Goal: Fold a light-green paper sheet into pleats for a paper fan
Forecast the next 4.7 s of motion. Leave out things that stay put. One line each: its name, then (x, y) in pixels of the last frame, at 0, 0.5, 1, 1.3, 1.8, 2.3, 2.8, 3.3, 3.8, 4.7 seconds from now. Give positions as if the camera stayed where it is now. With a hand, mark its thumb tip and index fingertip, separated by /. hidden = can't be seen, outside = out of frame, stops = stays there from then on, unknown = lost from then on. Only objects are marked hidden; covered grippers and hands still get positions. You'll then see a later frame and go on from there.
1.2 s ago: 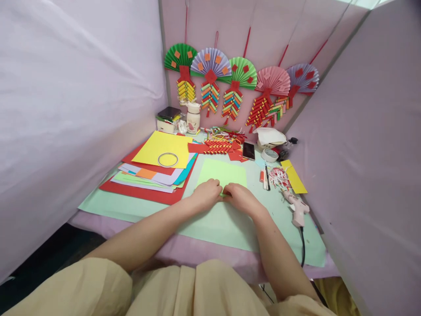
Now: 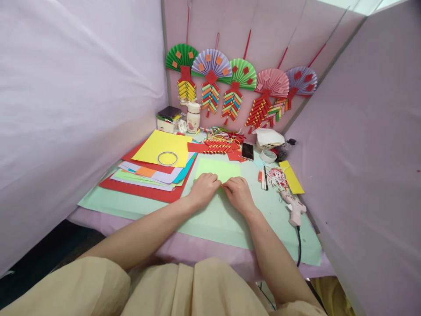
light-green paper sheet: (218, 174) (219, 175) (220, 174) (224, 174) (227, 175) (227, 174) (232, 176) (232, 177) (235, 177) (236, 178)
left hand: (219, 186)/(217, 187) (218, 185)/(216, 187) (216, 182)/(215, 185) (218, 184)/(218, 186) (218, 184)/(217, 187) (219, 185)/(217, 187) (217, 182)/(215, 184) (218, 183)/(216, 187) (214, 180)/(215, 184) (219, 184)/(219, 178)

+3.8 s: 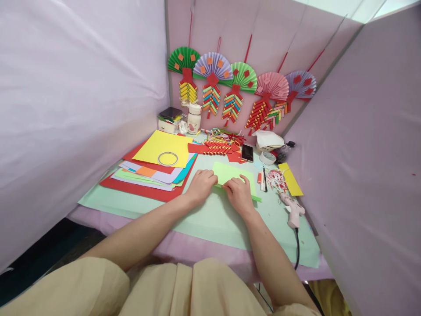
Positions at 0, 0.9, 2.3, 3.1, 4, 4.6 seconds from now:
light-green paper sheet: (234, 178) (235, 179) (224, 175) (219, 174) (216, 173) (214, 172)

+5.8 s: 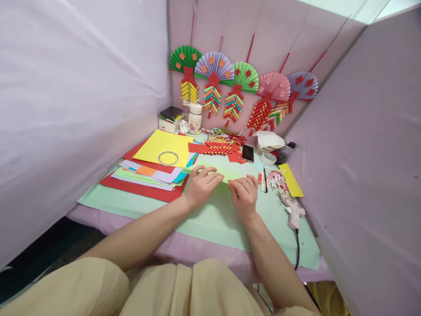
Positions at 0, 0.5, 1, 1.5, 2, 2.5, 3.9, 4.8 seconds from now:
left hand: (217, 179)/(223, 178) (217, 181)/(219, 182) (215, 184)/(217, 184) (215, 185)/(216, 189) (214, 185)/(217, 187) (217, 186)/(220, 187) (215, 184)/(218, 185) (215, 184)/(217, 185)

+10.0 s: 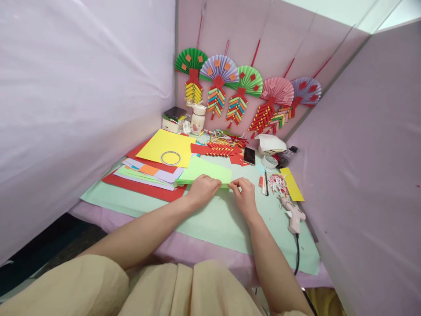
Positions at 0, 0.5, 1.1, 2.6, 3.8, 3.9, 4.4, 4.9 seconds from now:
right hand: (230, 183)/(232, 188) (230, 184)/(231, 186) (225, 188)/(226, 191) (230, 184)/(232, 189) (230, 184)/(234, 190) (230, 184)/(234, 190) (223, 189)/(224, 187) (227, 186)/(228, 184)

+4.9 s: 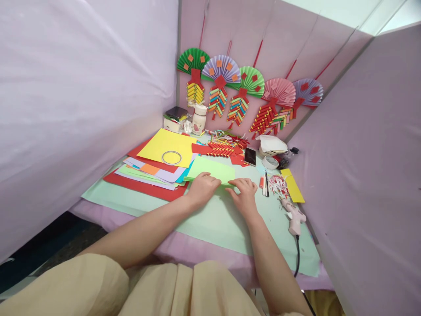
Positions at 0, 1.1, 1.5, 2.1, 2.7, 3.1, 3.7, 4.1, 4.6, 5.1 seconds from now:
light-green paper sheet: (213, 172) (219, 174) (218, 175) (217, 175) (220, 176) (219, 176) (221, 177) (221, 176) (224, 176) (225, 177)

